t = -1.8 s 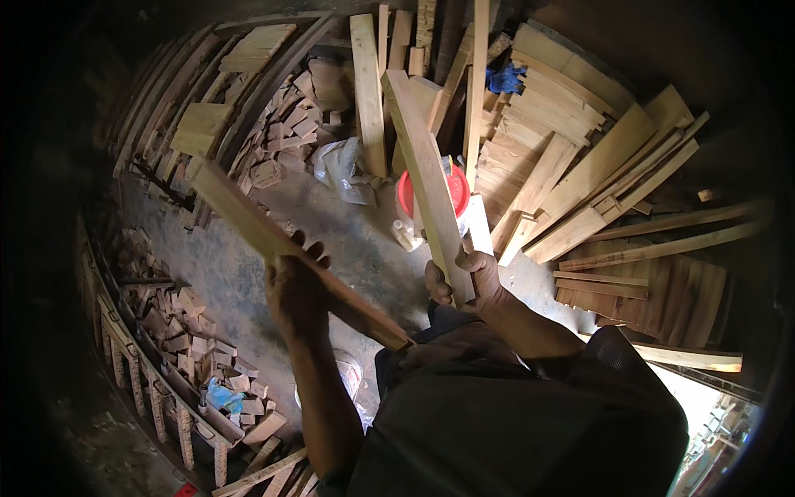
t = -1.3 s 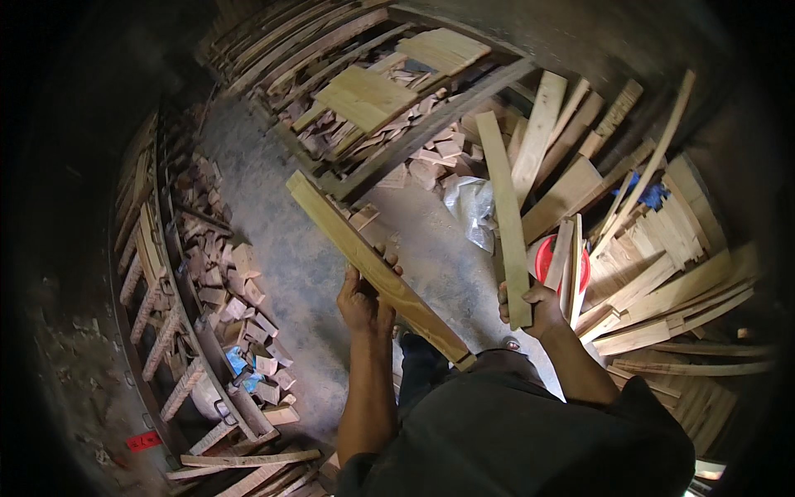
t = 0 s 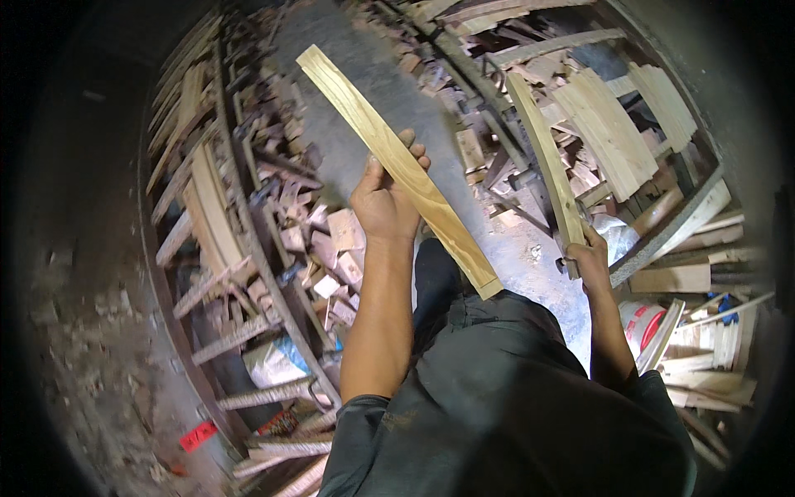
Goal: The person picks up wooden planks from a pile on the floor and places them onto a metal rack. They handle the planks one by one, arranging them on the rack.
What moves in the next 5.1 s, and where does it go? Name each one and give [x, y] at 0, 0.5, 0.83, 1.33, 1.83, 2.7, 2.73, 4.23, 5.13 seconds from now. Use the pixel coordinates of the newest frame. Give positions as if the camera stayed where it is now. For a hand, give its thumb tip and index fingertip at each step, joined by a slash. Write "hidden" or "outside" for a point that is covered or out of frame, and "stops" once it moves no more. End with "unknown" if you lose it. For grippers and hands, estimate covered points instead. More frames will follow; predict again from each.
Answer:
long yellowish wooden plank: [400, 168] [488, 65] [553, 67] [598, 71] [642, 89] [669, 114] [671, 113] [638, 108] [640, 117]
narrow wooden plank: [547, 162] [594, 166] [583, 157] [564, 169] [581, 172] [586, 160] stops
left hand: [370, 154]/[390, 133] [469, 39]/[479, 33] [548, 34]/[547, 32] [605, 45]/[603, 48] [647, 64]/[651, 65] [671, 82]/[672, 88] [674, 84]/[676, 91] [648, 106]/[646, 116] [636, 111]/[640, 113]
right hand: [571, 250]/[569, 225] [579, 253]/[596, 228] [600, 232]/[610, 208] [595, 230]/[601, 206] [614, 218]/[628, 220] [653, 212]/[646, 199] [651, 215]/[642, 200] [658, 254]/[650, 260] [660, 257]/[647, 266]

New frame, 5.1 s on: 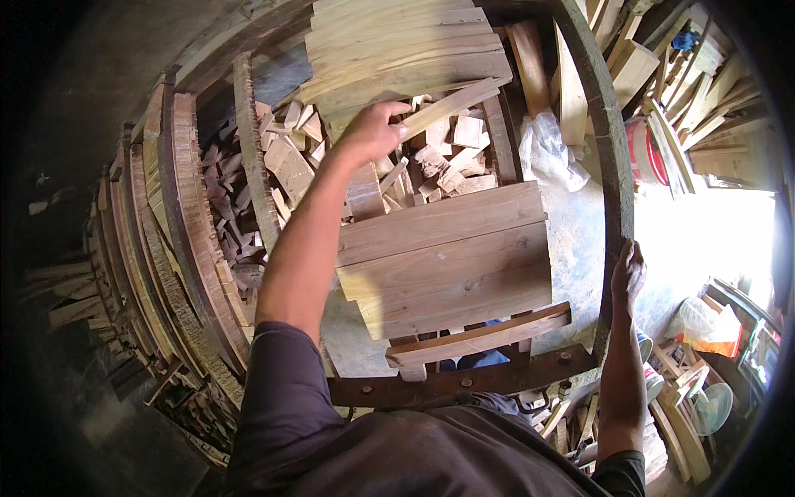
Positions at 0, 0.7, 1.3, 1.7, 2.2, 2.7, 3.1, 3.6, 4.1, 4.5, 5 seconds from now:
long yellowish wooden plank: [416, 122] [414, 143] [398, 142] [399, 136] [410, 146] [406, 110] [408, 107] [405, 106] stops
left hand: [404, 134]/[405, 112] [344, 203]/[317, 170] [301, 180]/[311, 190] [288, 172]/[295, 171] [412, 162]/[412, 146] [411, 111]/[429, 88] [411, 113]/[426, 87] [404, 117]/[428, 86] [415, 127]/[401, 76] [357, 92]/[315, 64] [435, 217]/[424, 190]

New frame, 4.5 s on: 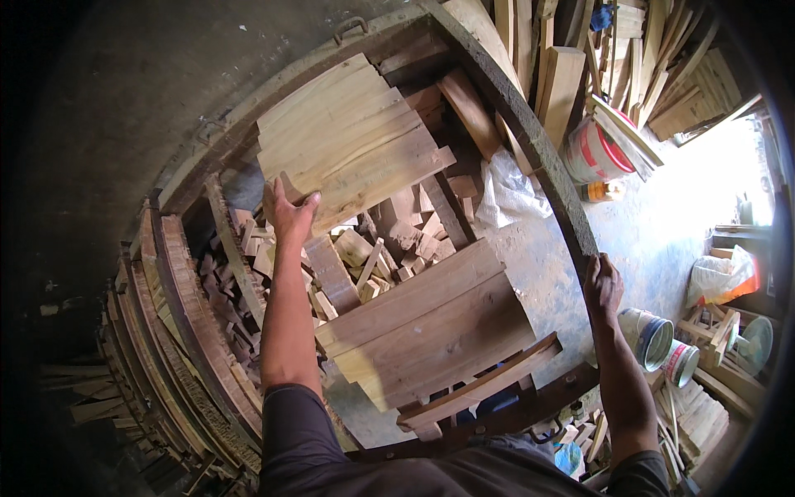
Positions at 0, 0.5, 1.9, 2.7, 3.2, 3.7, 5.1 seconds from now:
flat brownish wooden plank: [412, 294] [419, 284] [413, 282] [375, 221] stops
wide wooden plank with a knot: [427, 327] [427, 327] [427, 327] [427, 327] [429, 295] [427, 304] [408, 291]
left hand: [316, 196]/[274, 177] [408, 292]/[393, 271] [421, 309]/[412, 283] [371, 247]/[363, 221] [425, 307]/[414, 291] [464, 349]/[463, 338] [378, 278]/[401, 293]

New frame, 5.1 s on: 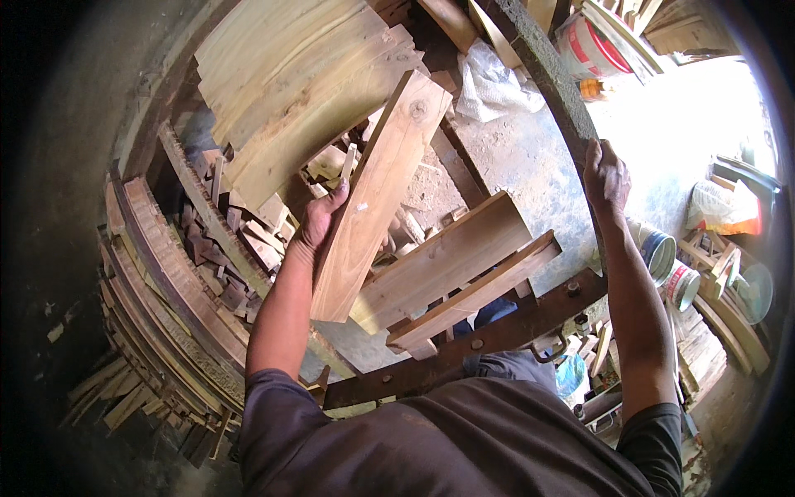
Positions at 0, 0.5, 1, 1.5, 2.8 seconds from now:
wide wooden plank with a knot: [376, 193] [381, 194] [329, 180] [298, 152] [246, 80]
left hand: [338, 182]/[370, 196] [352, 188]/[387, 197] [280, 178]/[355, 154] [250, 162]/[285, 122] [358, 158]/[345, 129]

